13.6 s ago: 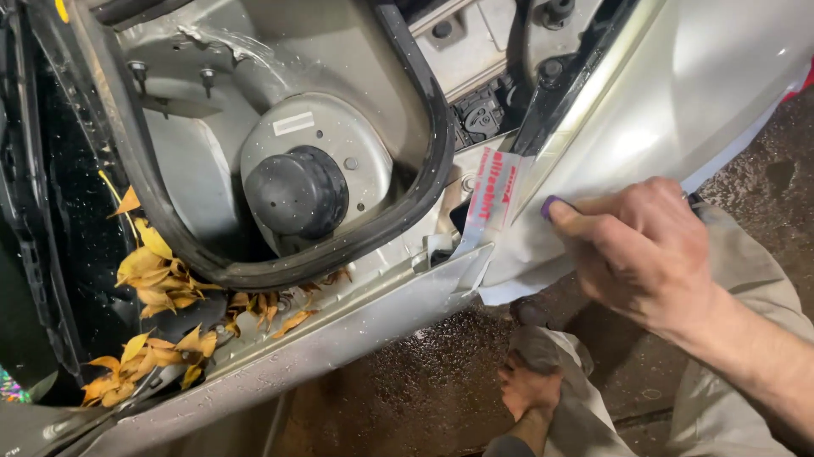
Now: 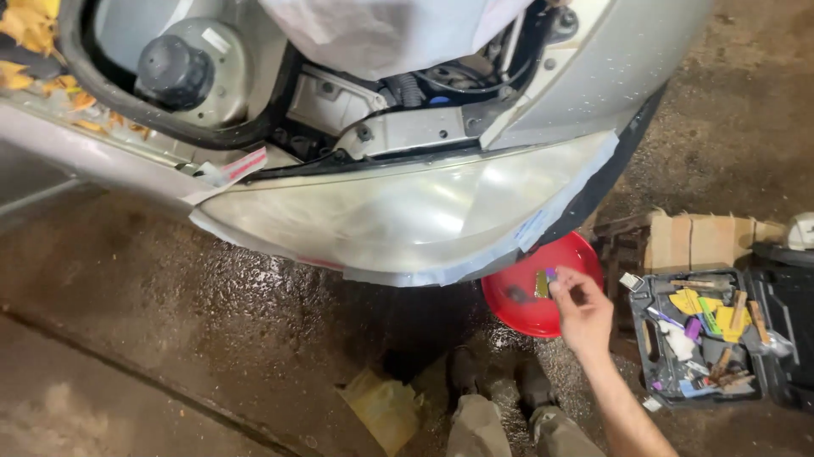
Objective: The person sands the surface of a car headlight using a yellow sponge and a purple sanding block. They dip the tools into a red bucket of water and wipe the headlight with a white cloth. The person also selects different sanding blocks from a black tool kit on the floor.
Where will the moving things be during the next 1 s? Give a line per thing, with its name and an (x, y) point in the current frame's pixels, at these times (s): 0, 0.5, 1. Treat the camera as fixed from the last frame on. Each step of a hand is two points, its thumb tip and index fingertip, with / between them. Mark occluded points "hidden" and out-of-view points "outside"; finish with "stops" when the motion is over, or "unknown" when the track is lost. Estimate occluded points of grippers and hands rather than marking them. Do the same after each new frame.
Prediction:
purple sanding block: (551, 274) (395, 201) (365, 204)
right hand: (550, 285)/(557, 286) (399, 198)/(402, 202) (369, 191)/(366, 204)

